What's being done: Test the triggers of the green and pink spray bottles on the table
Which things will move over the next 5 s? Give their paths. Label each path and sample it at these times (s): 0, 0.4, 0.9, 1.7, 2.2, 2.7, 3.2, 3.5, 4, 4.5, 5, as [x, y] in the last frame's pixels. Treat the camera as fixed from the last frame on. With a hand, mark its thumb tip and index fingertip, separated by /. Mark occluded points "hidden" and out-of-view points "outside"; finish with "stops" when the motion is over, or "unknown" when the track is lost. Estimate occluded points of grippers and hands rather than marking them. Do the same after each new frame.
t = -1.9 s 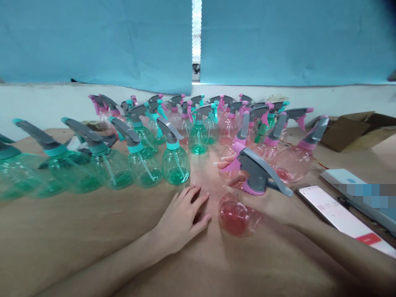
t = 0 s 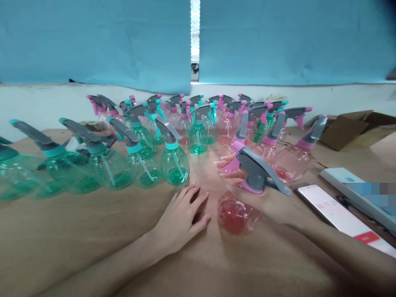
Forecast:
pink spray bottle with grey trigger head: [244, 196] [244, 196] [244, 196] [245, 195] [232, 190] [216, 173] [206, 162] [204, 157] [203, 153] stops
pink spray bottle with grey trigger head: [237, 146] [237, 146] [237, 146] [237, 146] [237, 146] [237, 146] [237, 146] [237, 146] [237, 146] [237, 146] [250, 160]
right hand: [230, 185]/[216, 168] [233, 185]/[229, 183] [232, 185]/[228, 181] [231, 187]/[222, 176] [213, 180]/[219, 177] unknown

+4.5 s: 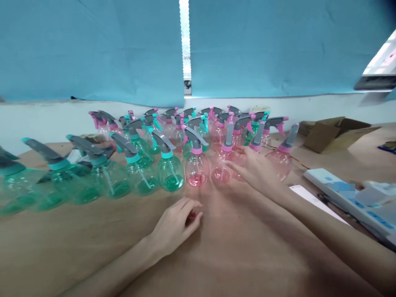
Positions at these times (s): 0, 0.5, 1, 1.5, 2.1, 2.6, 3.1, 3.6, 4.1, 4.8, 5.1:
pink spray bottle with grey trigger head: [225, 157] [230, 165] [232, 197] [239, 203] [235, 196] [232, 191] stops
left hand: [198, 213]/[201, 211] [200, 213]/[203, 210] [234, 233]/[219, 191] [239, 246]/[227, 199] [214, 236]/[212, 196] [211, 228]/[210, 199] [210, 225]/[210, 201] stops
right hand: [227, 161]/[235, 151] [224, 170]/[233, 163] [242, 215]/[227, 187] [228, 199]/[222, 170] [228, 187]/[216, 177] [226, 187]/[239, 188] [223, 187]/[220, 183] [222, 186]/[221, 184] [222, 185]/[221, 184] [222, 185]/[217, 181] [224, 186]/[215, 179]

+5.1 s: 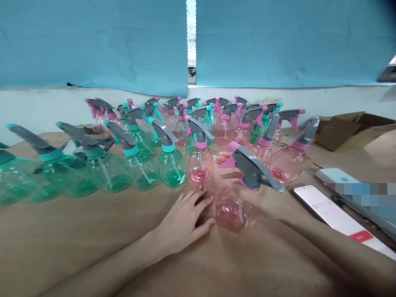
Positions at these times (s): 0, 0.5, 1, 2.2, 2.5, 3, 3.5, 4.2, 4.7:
right hand: [232, 185]/[221, 177] [235, 185]/[225, 178] [235, 184]/[226, 178] [235, 187]/[230, 186] [236, 187]/[229, 184] [233, 185]/[226, 181] [236, 188]/[232, 184] stops

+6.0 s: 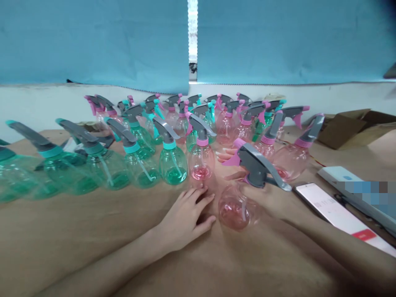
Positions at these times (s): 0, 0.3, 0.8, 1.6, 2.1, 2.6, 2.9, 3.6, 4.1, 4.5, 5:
right hand: [235, 184]/[232, 185] [234, 184]/[221, 174] [233, 183]/[227, 178] [241, 184]/[231, 177] [242, 183]/[233, 179] [239, 184]/[231, 176] [236, 180]/[222, 163] [229, 179]/[219, 158] [235, 177]/[224, 172] [232, 177]/[221, 168] [233, 179]/[230, 175]

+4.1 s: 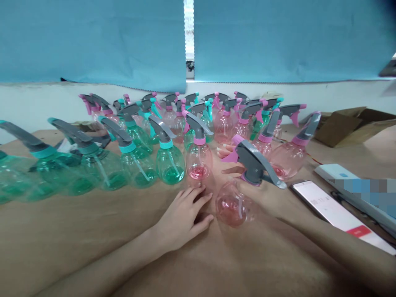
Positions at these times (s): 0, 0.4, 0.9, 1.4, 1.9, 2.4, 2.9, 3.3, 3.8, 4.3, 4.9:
pink spray bottle with grey trigger head: [243, 188] [242, 188] [242, 189] [242, 188] [242, 189] [245, 189] [244, 189] [245, 188] [244, 191] [243, 192] [237, 160]
right hand: [232, 176]/[221, 171] [229, 177]/[218, 167] [230, 179]/[227, 174] [231, 178]/[229, 175] [234, 182]/[229, 177] [240, 181]/[254, 185] [230, 179]/[220, 165] [231, 178]/[229, 176] [227, 176]/[235, 186] [234, 207]/[246, 177] [231, 170]/[239, 152]

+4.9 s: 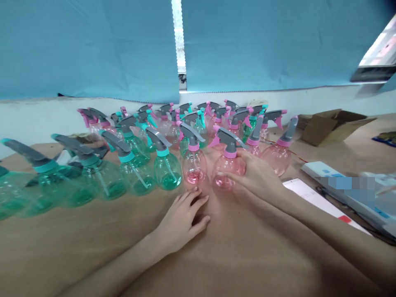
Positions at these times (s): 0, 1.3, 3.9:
pink spray bottle with grey trigger head: [229, 163] [222, 152] [222, 152]
pink spray bottle with grey trigger head: [251, 148] [251, 148] [258, 171]
pink spray bottle with grey trigger head: [279, 152] [283, 147] [292, 149]
left hand: [207, 218]/[208, 199] [206, 216]/[208, 199] [269, 195]/[248, 164]
right hand: [225, 173]/[231, 156] [256, 159]/[259, 156] [296, 159]/[300, 150]

